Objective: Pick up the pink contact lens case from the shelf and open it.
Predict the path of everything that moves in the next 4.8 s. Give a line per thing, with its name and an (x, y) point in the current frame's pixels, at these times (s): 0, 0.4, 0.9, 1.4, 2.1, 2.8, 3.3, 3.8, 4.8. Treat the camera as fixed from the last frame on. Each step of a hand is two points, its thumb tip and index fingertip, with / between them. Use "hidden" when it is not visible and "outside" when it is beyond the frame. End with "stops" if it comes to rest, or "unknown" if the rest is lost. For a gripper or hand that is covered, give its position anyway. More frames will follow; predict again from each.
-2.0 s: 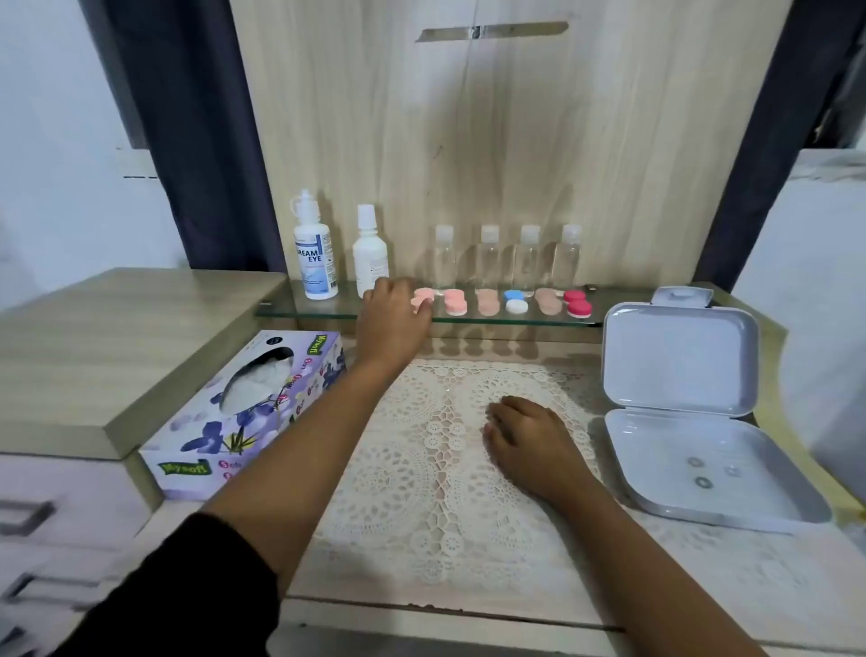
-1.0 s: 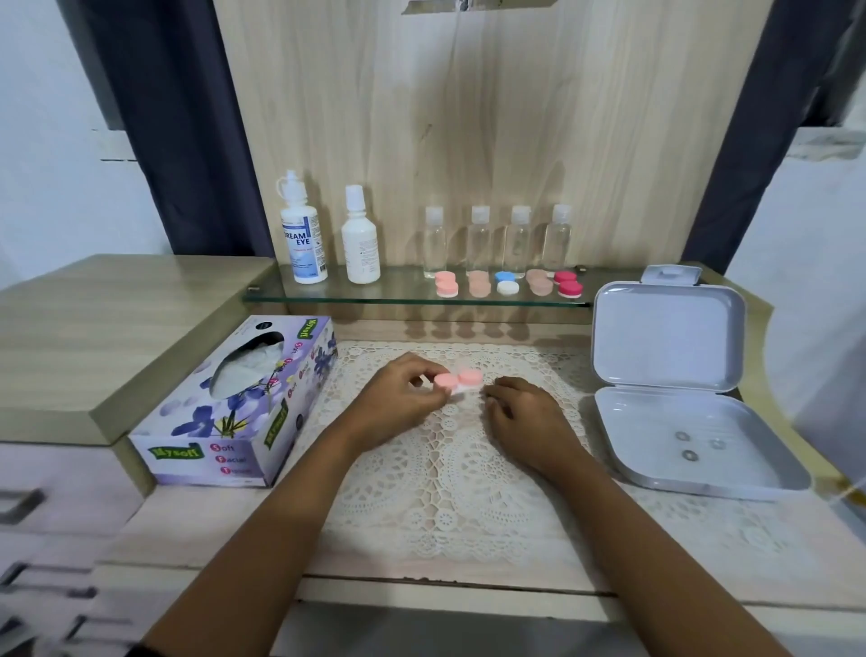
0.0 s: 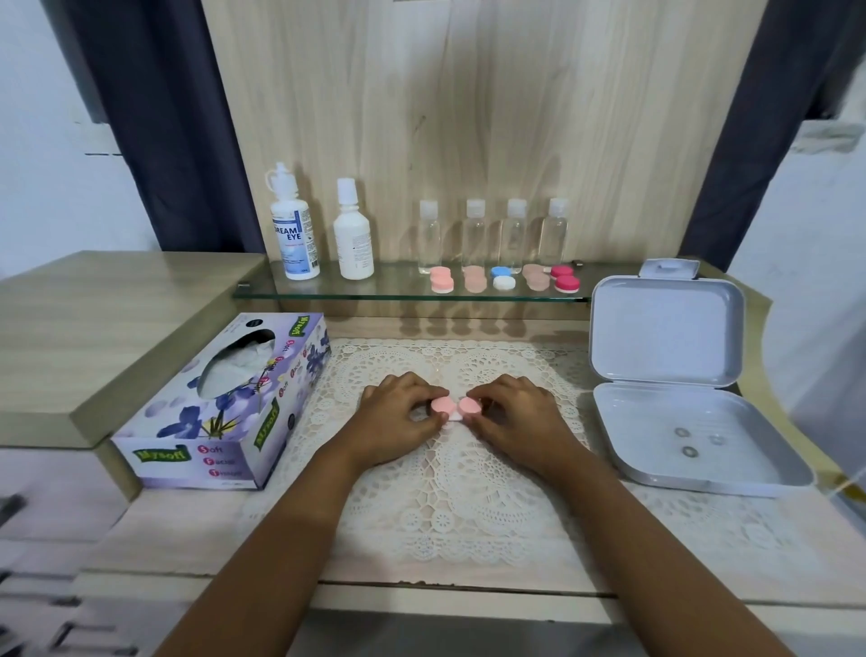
pink lens case cap: (442, 405) (445, 405) (444, 405) (438, 385) (427, 385) stops
pink lens case cap: (470, 405) (470, 404) (471, 404) (471, 405) (471, 405) (469, 407) (466, 409) (469, 406) (480, 389)
left hand: (448, 407)/(451, 384) (452, 411)/(450, 392) (451, 411)/(452, 376) (443, 391)/(441, 375) (423, 381)/(429, 361) (450, 407)/(448, 395) stops
right hand: (461, 408)/(462, 391) (463, 407)/(466, 392) (464, 405)/(465, 389) (464, 406)/(465, 390) (465, 406)/(464, 390) (455, 410)/(463, 396) (466, 413)/(452, 386) (461, 418)/(458, 384) (480, 388)/(479, 387)

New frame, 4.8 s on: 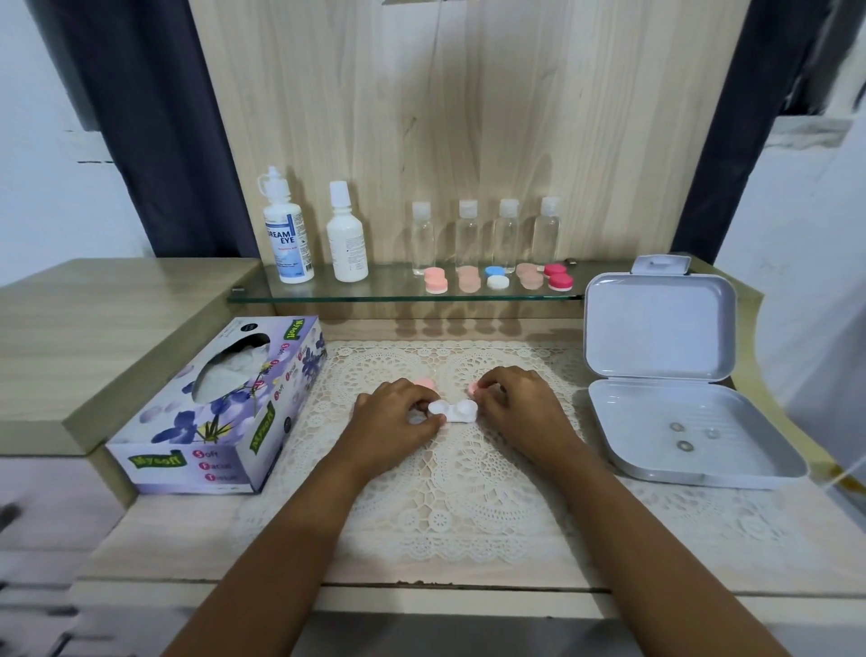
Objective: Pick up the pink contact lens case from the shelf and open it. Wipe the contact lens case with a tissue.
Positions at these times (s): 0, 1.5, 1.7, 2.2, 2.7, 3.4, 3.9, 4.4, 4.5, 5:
white contact lens case base: (452, 410) (492, 379) (559, 370) (666, 388) (580, 394) (466, 401) (452, 417) stops
left hand: (443, 408)/(443, 393) (410, 396)/(400, 372) (410, 397)/(400, 374) (410, 397)/(400, 372) (409, 396)/(400, 374) (410, 396)/(400, 373) (409, 395)/(402, 374) (392, 341)/(393, 325) (360, 320)/(362, 310) (231, 371)/(252, 359)
right hand: (476, 387)/(475, 387) (502, 383)/(507, 369) (569, 379)/(576, 363) (686, 400)/(668, 377) (684, 414)/(628, 386) (475, 402)/(480, 378) (459, 418)/(469, 397) stops

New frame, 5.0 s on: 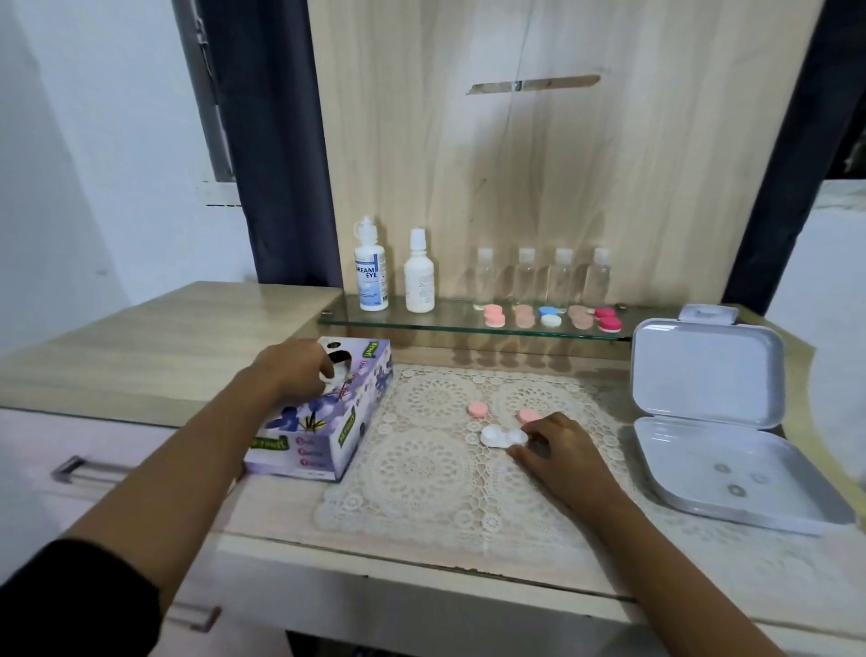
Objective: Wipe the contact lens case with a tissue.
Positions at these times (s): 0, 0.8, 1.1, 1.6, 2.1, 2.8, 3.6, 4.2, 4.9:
white tissue: (330, 378) (342, 345) (387, 337) (489, 458) (494, 467) (491, 457) (482, 440) (489, 447) (491, 449)
left hand: (320, 380)/(335, 372) (343, 308)/(345, 312) (382, 293)/(390, 293) (484, 421)/(490, 414) (505, 442)/(496, 429) (486, 439)/(479, 446) (477, 415)/(480, 406) (491, 438)/(493, 431) (486, 440)/(483, 445)

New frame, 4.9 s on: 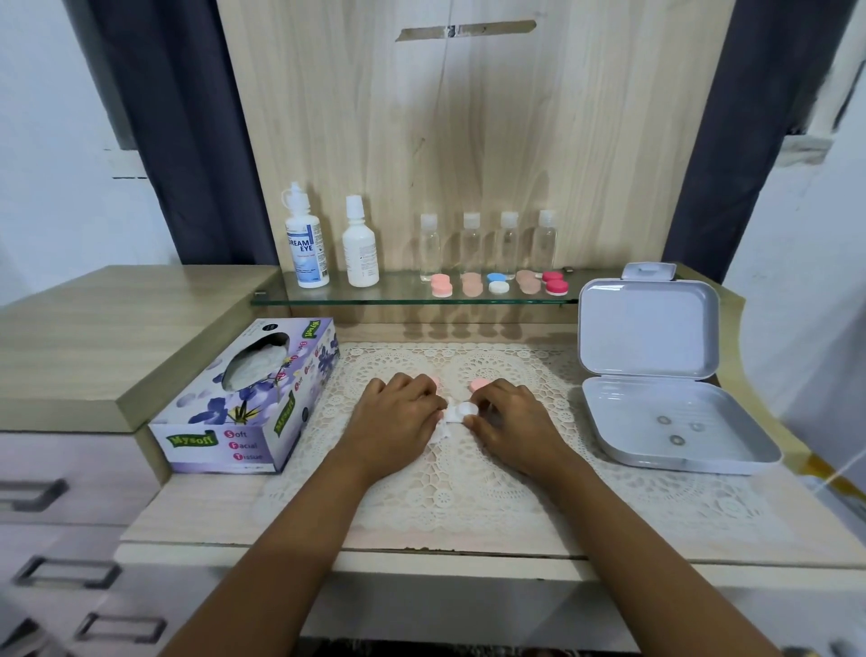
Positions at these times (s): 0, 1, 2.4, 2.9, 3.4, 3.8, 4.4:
white tissue: (442, 423) (439, 413) (477, 405) (472, 403) (460, 414) (459, 415) (470, 411)
left hand: (437, 414)/(436, 419) (440, 390)/(441, 386) (449, 410)/(451, 399) stops
right hand: (464, 412)/(468, 400) (466, 410)/(468, 391) (471, 409)/(469, 402) (471, 401)/(466, 391) (467, 413)/(468, 417) (464, 415)/(468, 423) (459, 411)/(463, 399)

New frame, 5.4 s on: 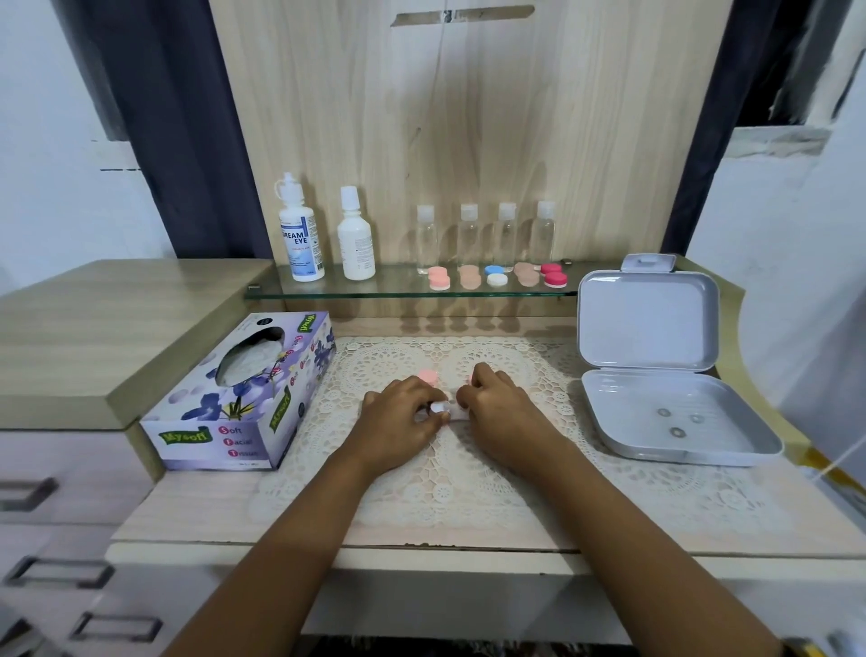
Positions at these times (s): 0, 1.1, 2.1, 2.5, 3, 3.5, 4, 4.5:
white contact lens case base: (445, 409) (448, 396) (453, 387) (455, 386) (446, 391) (446, 393) (461, 388) (460, 389)
white tissue: (459, 408) (467, 379) (478, 379) (476, 379) (453, 382) (454, 386) (513, 383) (497, 391)
left hand: (449, 403)/(450, 397) (437, 386)/(447, 384) (455, 397)/(448, 374) (456, 399)/(451, 374) (457, 403)/(453, 377) (458, 403)/(453, 378) (451, 402)/(448, 371) (449, 393)/(450, 367)
right hand: (460, 400)/(462, 396) (475, 380)/(469, 366) (478, 380)/(478, 374) (477, 378)/(477, 374) (458, 388)/(456, 384) (461, 388)/(454, 385) (497, 372)/(493, 366) (472, 387)/(467, 379)

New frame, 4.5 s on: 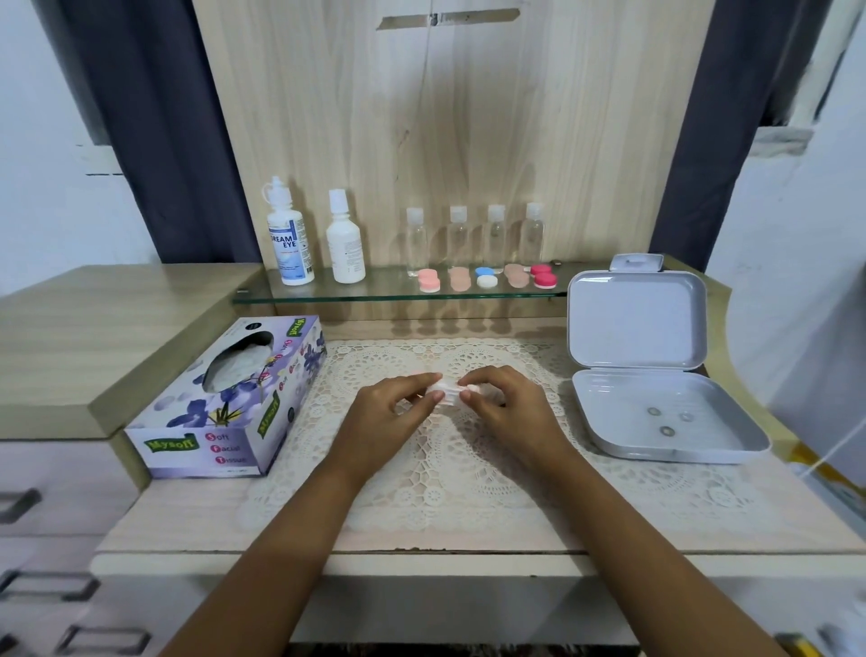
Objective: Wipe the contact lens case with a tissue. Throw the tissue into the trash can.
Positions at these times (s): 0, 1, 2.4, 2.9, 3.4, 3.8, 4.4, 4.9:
white contact lens case base: (451, 392) (444, 409) (444, 409) (444, 409) (444, 409) (444, 409) hidden hidden
white tissue: (487, 393) (493, 389) (419, 395) (263, 480) (74, 590) outside outside outside
left hand: (439, 395)/(440, 369) (423, 388)/(425, 371) (350, 514)/(367, 481) (200, 650)/(232, 602) outside outside outside outside
right hand: (462, 389)/(457, 381) (481, 387)/(478, 381) (410, 405)/(393, 384) (247, 500)/(233, 477) (42, 623)/(33, 604) outside outside outside

